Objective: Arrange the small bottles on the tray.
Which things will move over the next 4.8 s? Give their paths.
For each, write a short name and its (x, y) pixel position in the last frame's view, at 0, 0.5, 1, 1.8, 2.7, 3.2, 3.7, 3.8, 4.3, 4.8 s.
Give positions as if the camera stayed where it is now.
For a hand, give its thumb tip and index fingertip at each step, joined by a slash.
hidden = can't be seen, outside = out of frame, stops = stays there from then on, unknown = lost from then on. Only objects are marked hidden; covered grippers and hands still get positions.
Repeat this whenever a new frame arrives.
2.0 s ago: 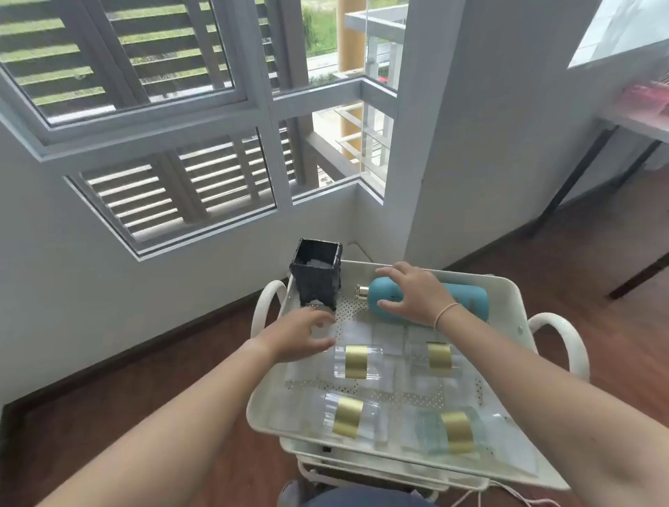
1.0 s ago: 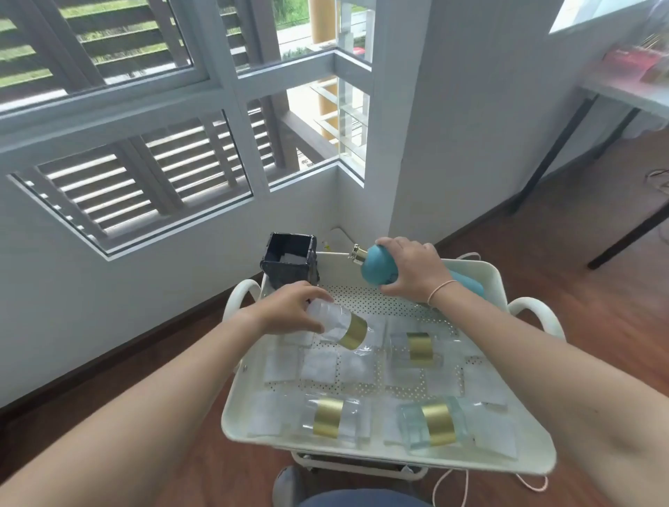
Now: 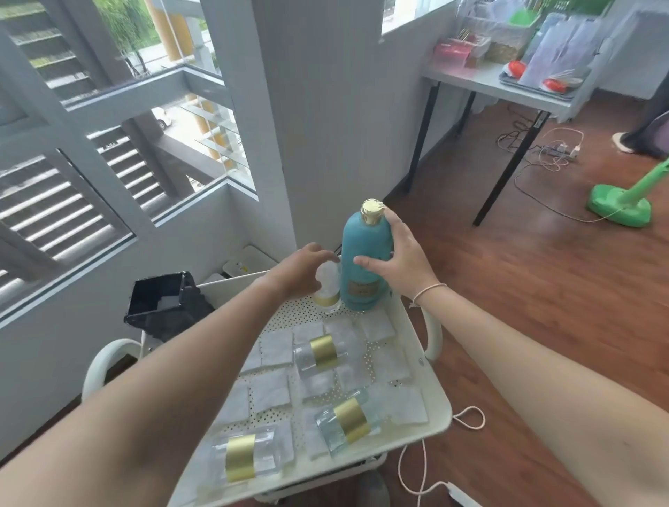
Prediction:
small clear bottle with gold label: (327, 285) (325, 281) (309, 283) stops
small clear bottle with gold label: (326, 350) (326, 350) (331, 349) (284, 312) (289, 290) (280, 290) stops
small clear bottle with gold label: (240, 457) (240, 457) (240, 457) (237, 446) (251, 292) (261, 295) (256, 298) stops
small greenish bottle with gold label: (352, 418) (352, 418) (352, 418) (352, 418) (352, 418) (352, 418) (353, 419) (347, 417) (244, 354) (213, 312)
left hand: (318, 280)/(340, 256) (312, 281)/(327, 247) (232, 384)/(242, 365) (210, 453)/(224, 411) (246, 293)/(258, 264) (256, 297)/(266, 262) (215, 323)/(220, 290) (188, 335)/(195, 309) (138, 385)/(148, 369) (132, 383)/(140, 365)
right hand: (355, 258)/(378, 206) (356, 290)/(358, 264) (341, 364)/(331, 327) (291, 308)/(269, 292) (304, 277)/(274, 280) (307, 339)/(293, 323) (372, 439)/(344, 397) (364, 433)/(336, 394) (264, 362)/(240, 324) (234, 310)/(200, 291)

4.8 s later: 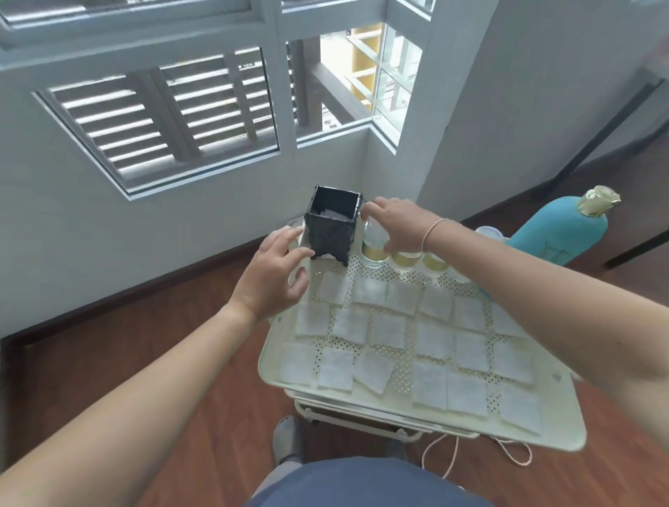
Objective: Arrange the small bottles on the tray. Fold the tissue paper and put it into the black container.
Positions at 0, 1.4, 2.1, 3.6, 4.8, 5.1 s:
white tissue square: (369, 291) (369, 291) (375, 291) (342, 203) hidden hidden
white tissue square: (402, 297) (402, 297) (396, 294) (381, 226) (324, 210) (332, 211)
white tissue square: (350, 325) (356, 327) (374, 290) (343, 201) hidden hidden
white tissue square: (388, 329) (381, 330) (398, 294) (382, 225) (324, 209) (330, 211)
left hand: (299, 271)/(306, 259) (345, 326)/(343, 327) (373, 287)/(368, 286) (341, 198)/(334, 196) (313, 222)/(319, 181) (314, 221)/(318, 181)
right hand: (387, 247)/(363, 217) (389, 332)/(393, 333) (404, 296)/(406, 292) (386, 223)/(390, 224) (330, 207)/(329, 207) (325, 236)/(327, 234)

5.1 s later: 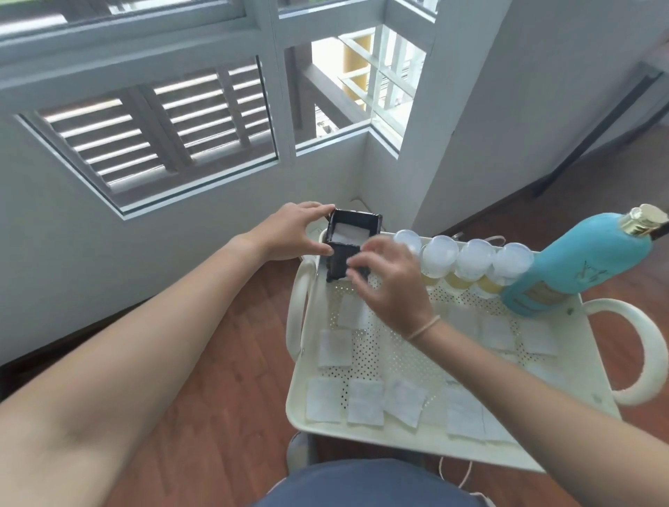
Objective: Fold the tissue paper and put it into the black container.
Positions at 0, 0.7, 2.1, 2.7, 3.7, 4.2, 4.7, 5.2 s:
white tissue square: (353, 310) (386, 307) (400, 312) stops
white tissue square: (456, 321) (456, 321) (456, 321) (461, 325) (444, 317) (414, 282) (400, 249) (343, 232)
white tissue square: (334, 347) (371, 340) (383, 345) (392, 349) (388, 312) (357, 228) (357, 234) hidden
white tissue square: (365, 402) (365, 402) (372, 400) (394, 341) (389, 310) (357, 228) (357, 234) hidden
white tissue square: (403, 401) (403, 401) (432, 360) (458, 321) (442, 314) (413, 282) (399, 249) (343, 232)
left hand: (334, 247)/(335, 202) (332, 249)/(333, 202) (361, 389)/(363, 395) (392, 337)/(388, 341) (387, 307)/(380, 307) (355, 222)/(350, 222) (357, 225)/(356, 222) (339, 250)/(342, 200)
right hand: (351, 267)/(353, 264) (381, 341)/(383, 321) (437, 363)/(441, 364) (466, 317)/(468, 317) (443, 312)/(447, 312) (416, 283)/(418, 281) (399, 242)/(402, 241) (338, 227)/(345, 228)

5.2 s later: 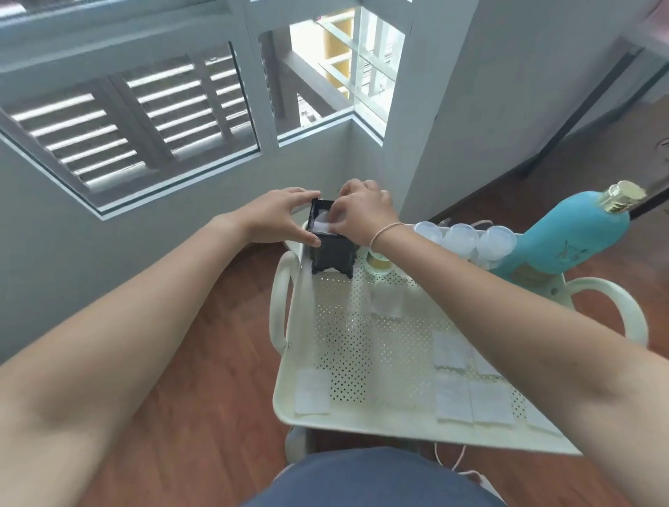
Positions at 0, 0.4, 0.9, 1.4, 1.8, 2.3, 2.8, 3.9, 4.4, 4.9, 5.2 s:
white tissue square: (387, 300) (387, 300) (387, 300) (387, 300) (387, 300) (390, 301) (393, 311) (453, 385) (398, 263) (339, 213) (338, 220)
white tissue square: (452, 350) (452, 350) (452, 350) (452, 350) (452, 350) (450, 356) (449, 355) (484, 335) (449, 273) (389, 235) (380, 229)
white tissue square: (313, 391) (313, 391) (310, 392) (348, 363) (451, 344) (448, 350) (448, 352) (484, 335) (449, 273) (389, 235) (380, 229)
white tissue square: (453, 397) (453, 397) (453, 397) (453, 397) (453, 397) (453, 397) (453, 397) (455, 397) (402, 265) (340, 213) (339, 220)
left hand: (320, 241)/(321, 190) (319, 241)/(320, 189) (319, 242)/(320, 191) (322, 245)/(319, 186) (399, 286)/(403, 273) (386, 303)/(388, 301) (390, 306)/(387, 312) (450, 383)/(441, 388) (398, 267)/(390, 266) (339, 208)/(332, 209) (331, 220)/(330, 220)
right hand: (318, 218)/(325, 218) (330, 267)/(333, 265) (314, 387)/(316, 375) (352, 362)/(357, 360) (457, 347)/(462, 345) (452, 348)/(456, 343) (449, 349)/(455, 349) (487, 332)/(492, 333) (451, 266)/(457, 269) (389, 225)/(396, 228) (382, 221)/(388, 224)

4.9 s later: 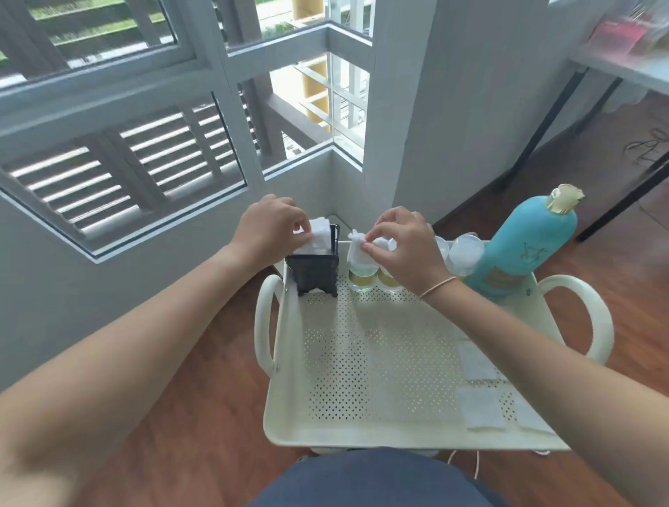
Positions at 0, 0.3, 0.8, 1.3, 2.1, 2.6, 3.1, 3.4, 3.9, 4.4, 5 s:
white tissue square: hidden hidden hidden hidden hidden (462, 323) (380, 323) (353, 318) stops
white tissue square: hidden hidden hidden hidden hidden hidden (415, 317) (387, 304) stops
white tissue square: (361, 250) (353, 246) (307, 237) (301, 243) (310, 242) hidden hidden hidden hidden hidden hidden
white tissue square: (477, 361) (477, 361) hidden hidden hidden (465, 352) (385, 346) (361, 348) (375, 357) (379, 356) (386, 362)
white tissue square: (361, 250) (353, 246) (308, 238) (302, 243) (310, 241) stops
white tissue square: (531, 414) hidden hidden hidden hidden hidden (459, 375) (435, 370) (431, 371) (442, 369) (443, 373)
left hand: (314, 229)/(308, 231) (309, 241)/(308, 242) (294, 247)/(301, 219) (297, 262)/(298, 217) (298, 261)/(295, 218) (299, 260)/(297, 218) (298, 262)/(296, 219) (301, 265)/(296, 219) (374, 341)/(374, 329) (367, 347)/(366, 354) (378, 360)/(375, 359)
right hand: (360, 241)/(367, 243) (354, 237)/(360, 240) (301, 226)/(309, 229) (296, 243)/(303, 240) (443, 337)/(461, 304) (453, 344)/(468, 314) (373, 339)/(386, 307) (348, 340)/(359, 306) (430, 363)/(432, 361) (437, 370)/(445, 370) (442, 373)/(449, 374)

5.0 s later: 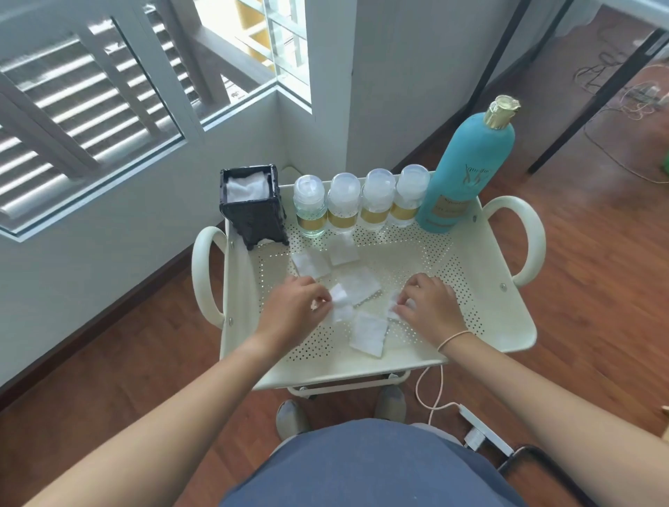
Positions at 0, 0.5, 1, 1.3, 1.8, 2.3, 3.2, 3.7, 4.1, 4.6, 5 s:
white tissue square: (343, 250) (343, 250) (343, 250) (343, 250) (343, 250) (343, 250) (343, 250) (343, 250) (340, 254) (341, 254) (305, 259)
white tissue square: (339, 302) (368, 329) (357, 332) (328, 306) (271, 206) (246, 183) hidden hidden hidden hidden hidden
white tissue square: (360, 284) (360, 284) (356, 287) (356, 290) (347, 279) (328, 247) (241, 187) stops
white tissue square: (368, 333) (370, 339) (356, 338) (329, 306) (273, 207) (249, 184) hidden hidden hidden hidden hidden
white tissue square: (397, 305) (405, 300) (356, 281) (356, 287) (347, 279) (328, 247) (241, 187) stops
left hand: (331, 301)/(329, 301) (364, 327)/(363, 332) (345, 330)/(345, 338) (321, 305)/(317, 309) (264, 206)/(259, 209) (242, 180)/(239, 184) (229, 205)/(223, 159) stops
right hand: (396, 306)/(403, 305) (404, 299)/(410, 300) (356, 282)/(361, 279) (354, 291)/(355, 283) (345, 278)/(352, 275) (325, 249)/(329, 245) (233, 184)/(238, 180) (241, 184)/(241, 179) (331, 249)/(329, 244) (343, 253)/(345, 251) (311, 259)/(315, 259)

